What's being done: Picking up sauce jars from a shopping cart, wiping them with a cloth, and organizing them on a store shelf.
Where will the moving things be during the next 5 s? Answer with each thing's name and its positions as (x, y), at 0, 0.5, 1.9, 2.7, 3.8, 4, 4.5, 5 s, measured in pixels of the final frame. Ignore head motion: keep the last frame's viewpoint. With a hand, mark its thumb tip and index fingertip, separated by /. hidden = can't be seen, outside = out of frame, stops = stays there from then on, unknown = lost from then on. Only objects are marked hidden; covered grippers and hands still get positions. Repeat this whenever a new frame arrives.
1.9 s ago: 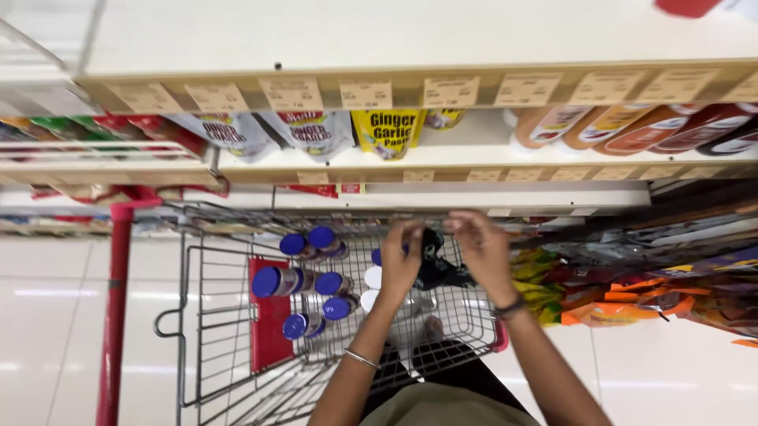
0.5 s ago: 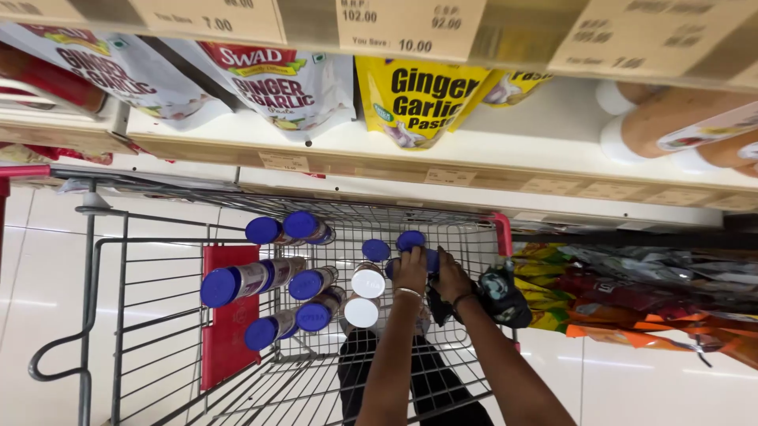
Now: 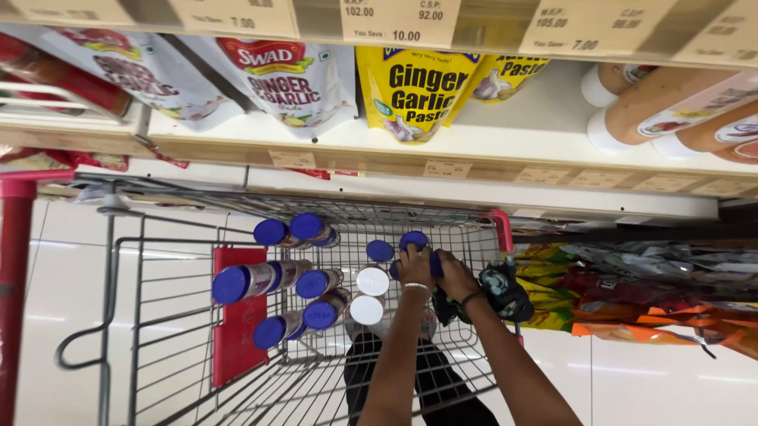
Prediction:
dark patterned cloth: (488, 296) (479, 310) (459, 280) (451, 296) (442, 323) (444, 305) (438, 310) (449, 296)
red pasta sauce jar with blue lid: (432, 265) (433, 292) (432, 306) (440, 297) (436, 284) (421, 281) (426, 274) (441, 282)
left hand: (428, 277)/(427, 249) (440, 288)/(420, 252) (426, 298)/(427, 258) (407, 273)/(424, 248) (407, 263)/(440, 260) (408, 264)/(422, 251) (409, 256)/(419, 246) (415, 257)/(448, 258)
right hand: (434, 277)/(435, 252) (483, 280)/(493, 253) (461, 309)/(455, 289) (470, 293)/(458, 288) (466, 269)/(460, 247) (443, 301)/(434, 287) (453, 303)/(448, 286) (468, 281)/(468, 261)

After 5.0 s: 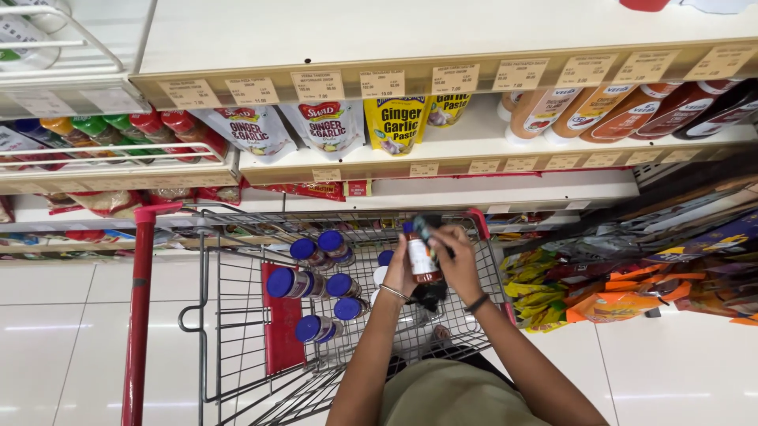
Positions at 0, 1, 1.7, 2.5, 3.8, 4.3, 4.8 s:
dark patterned cloth: (429, 260) (436, 274) (504, 224) (459, 253) stops
red pasta sauce jar with blue lid: (422, 252) (405, 245) (444, 247) (450, 250) outside outside outside
left hand: (399, 234)/(425, 237) (389, 235)/(408, 231) (435, 225)/(457, 233) (443, 231)/(455, 233) outside (493, 14)/outside (500, 2)/outside
right hand: (436, 239)/(433, 223) (440, 262)/(441, 256) (521, 215)/(528, 209) (479, 243)/(476, 235) outside (525, 1)/outside outside

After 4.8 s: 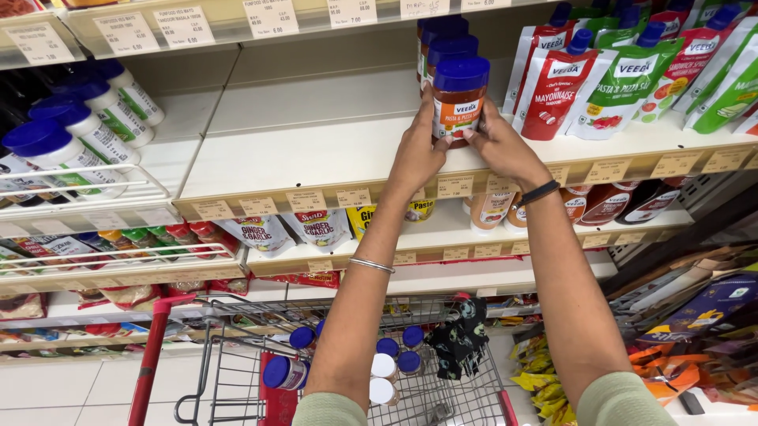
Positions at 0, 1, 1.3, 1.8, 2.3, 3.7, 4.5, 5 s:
dark patterned cloth: (458, 337) (458, 337) (458, 337) (458, 337) (455, 347) (420, 347) (403, 330) (419, 339)
red pasta sauce jar with blue lid: (458, 101) hidden hidden hidden hidden (458, 148) stops
sandwich spread jar with white lid: (383, 366) (383, 366) (382, 379) (391, 354) (402, 344) (396, 339) (396, 343) (408, 355)
left hand: (447, 141)/(423, 82) (378, 379)/(375, 364) (375, 394)/(379, 371) (395, 372)/(386, 349) (413, 355)/(394, 332) (392, 329)/(391, 318) (387, 331)/(398, 325) (399, 329)/(403, 319)
right hand: (461, 134)/(466, 88) (405, 377)/(399, 363) (397, 393)/(386, 361) (402, 366)/(405, 344) (478, 340)/(481, 328) (435, 370)/(414, 361) (416, 346)/(397, 334) (430, 335)/(414, 323)

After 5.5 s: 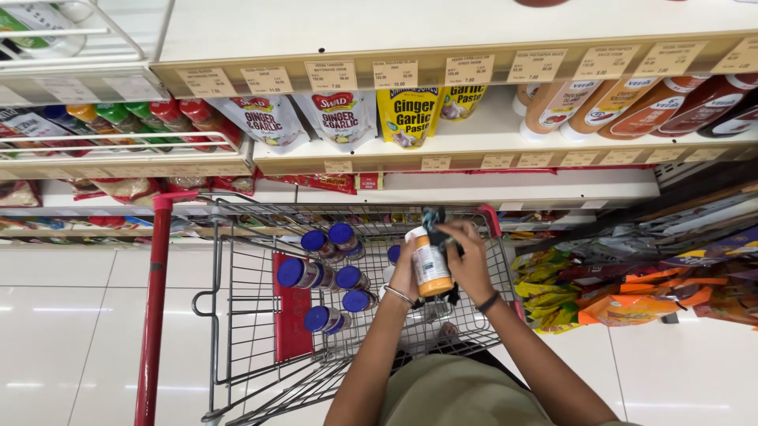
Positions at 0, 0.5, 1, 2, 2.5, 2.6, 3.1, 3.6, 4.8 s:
dark patterned cloth: (438, 237) (428, 259) (427, 271) (493, 239) (477, 240) stops
sandwich spread jar with white lid: (429, 262) (400, 245) (401, 243) (477, 246) (466, 242) (459, 239) (434, 206) (425, 204) (420, 185)
left hand: (407, 235)/(427, 235) (387, 231)/(389, 244) (384, 227)/(400, 226) (486, 230)/(471, 227) (465, 229)/(457, 224) (451, 224)/(452, 218) (440, 217)/(413, 183) (402, 209)/(413, 196) (410, 201)/(400, 166)
right hand: (452, 244)/(437, 227) (431, 274)/(424, 259) (439, 277)/(433, 262) (500, 244)/(501, 231) (485, 241)/(480, 232) (483, 235)/(469, 229) (455, 210)/(435, 199) (445, 214)/(442, 193) (437, 209)/(442, 172)

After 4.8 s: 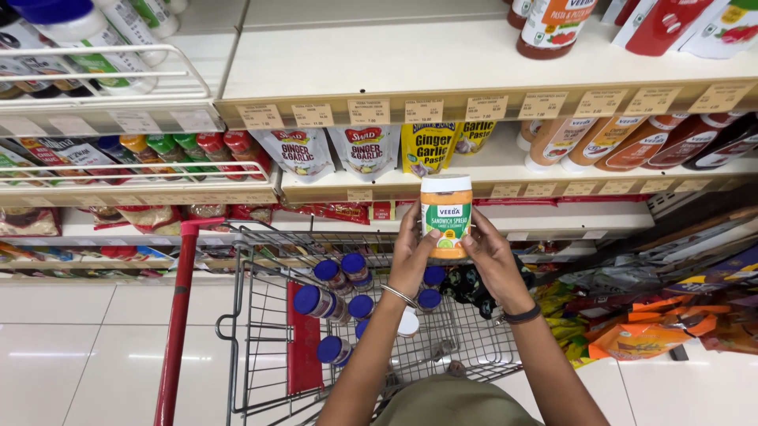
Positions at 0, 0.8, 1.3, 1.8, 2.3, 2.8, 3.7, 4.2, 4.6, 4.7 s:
sandwich spread jar with white lid: (447, 217) (471, 30) (455, 28) (448, 29) (441, 24) outside outside outside hidden hidden
left hand: (438, 231)/(426, 200) (456, 67)/(437, 9) (428, 67)/(423, 21) (424, 70)/(418, 33) (421, 64)/(414, 33) (416, 29)/(408, 2) outside outside (403, 211)/(405, 205) (399, 266)/(401, 262)
right hand: (464, 238)/(465, 205) (475, 74)/(500, 13) (466, 70)/(478, 37) (461, 75)/(472, 37) (453, 71)/(465, 37) (446, 38)/(455, 2) outside (445, 10)/outside (429, 212)/(429, 199) (422, 265)/(422, 256)

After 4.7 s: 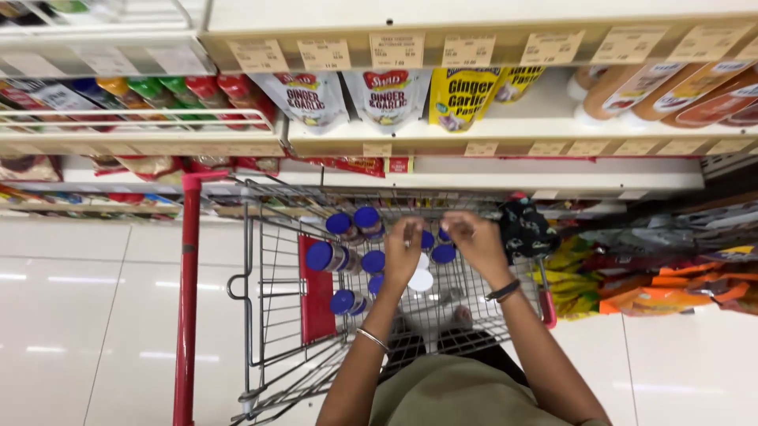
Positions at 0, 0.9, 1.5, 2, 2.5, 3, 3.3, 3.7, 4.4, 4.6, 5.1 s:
dark patterned cloth: (525, 231) (525, 231) (510, 243) (496, 265) (483, 272) (485, 260) (503, 263) (486, 267) (485, 268) (495, 257) (501, 260)
sandwich spread jar with white lid: (420, 280) (442, 263) (472, 239) (476, 241) (472, 242) (475, 238) (480, 246) (470, 232) (455, 238) (480, 244) (480, 248)
left hand: (418, 226)/(421, 221) (443, 284)/(437, 251) (482, 253)/(464, 224) (475, 255)/(471, 229) (469, 256)/(468, 229) (468, 254)/(468, 226) (489, 243)/(471, 220) (468, 217)/(462, 209) (443, 216)/(444, 214) (459, 225)/(462, 218) (464, 226)/(462, 219)
right hand: (445, 227)/(445, 216) (450, 279)/(445, 257) (528, 235)/(529, 223) (500, 245)/(491, 231) (491, 250)/(486, 237) (487, 249)/(478, 235) (508, 232)/(502, 216) (496, 239)/(483, 227) (485, 256)/(477, 241) (495, 233)/(485, 218) (489, 230)/(480, 217)

